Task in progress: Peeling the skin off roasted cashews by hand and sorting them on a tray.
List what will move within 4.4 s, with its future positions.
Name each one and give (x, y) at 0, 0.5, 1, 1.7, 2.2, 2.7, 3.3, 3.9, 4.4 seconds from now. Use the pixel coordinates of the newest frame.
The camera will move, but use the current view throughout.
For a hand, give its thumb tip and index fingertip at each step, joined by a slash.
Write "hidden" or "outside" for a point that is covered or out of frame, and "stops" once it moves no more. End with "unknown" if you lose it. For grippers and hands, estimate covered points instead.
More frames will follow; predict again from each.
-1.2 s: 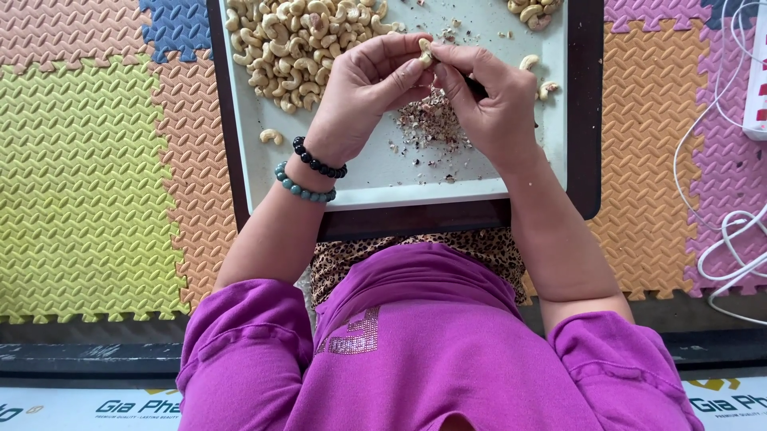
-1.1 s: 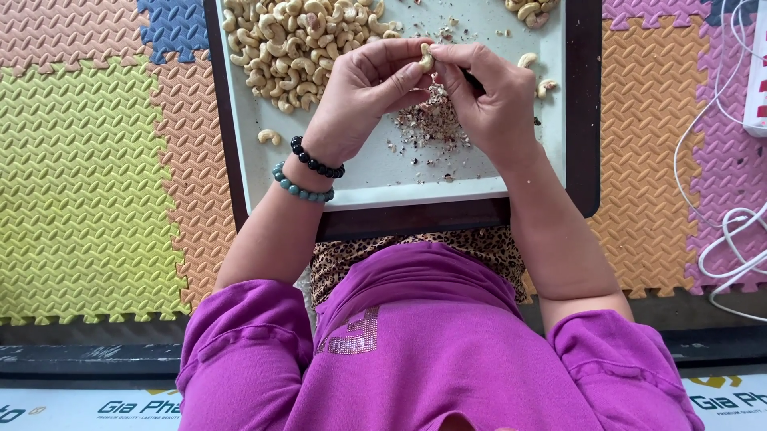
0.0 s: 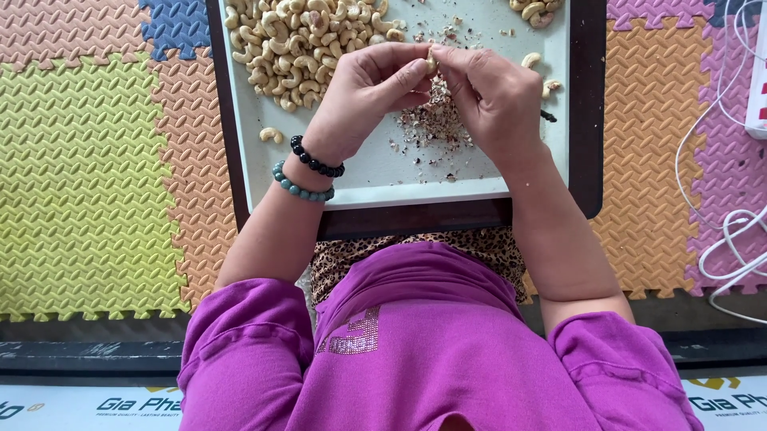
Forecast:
pale cashew nut: (430, 62) (431, 54) (426, 49) (423, 48) (424, 55) (417, 49) (419, 49) stops
small black-handled peeling knife: (487, 91) (481, 81) (477, 85) (482, 88) (476, 85) (471, 83) (476, 88) stops
left hand: (420, 71)/(431, 49) (417, 68)/(429, 39) (416, 64)/(424, 32) (411, 61)/(422, 41) (412, 60)/(420, 38) stops
right hand: (440, 65)/(436, 50) (443, 57)/(441, 39) (438, 63)/(437, 44) (438, 68)/(430, 50) (437, 71)/(434, 51) (432, 76)/(426, 54) (437, 73)/(436, 34) (431, 80)/(436, 38) (428, 78)/(434, 40)

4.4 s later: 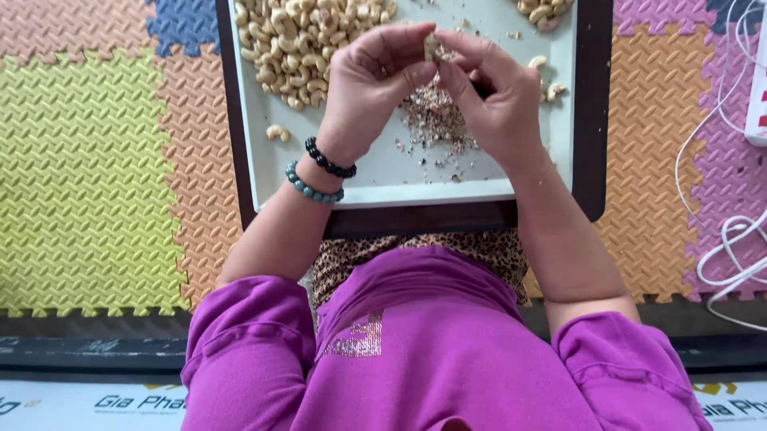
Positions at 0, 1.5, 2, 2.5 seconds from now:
left hand: (433, 74)/(428, 29) (431, 72)/(431, 36) (420, 57)/(431, 24) (426, 66)/(432, 34)
right hand: (434, 74)/(441, 36) (442, 71)/(441, 38) (450, 61)/(454, 28) (448, 55)/(445, 36)

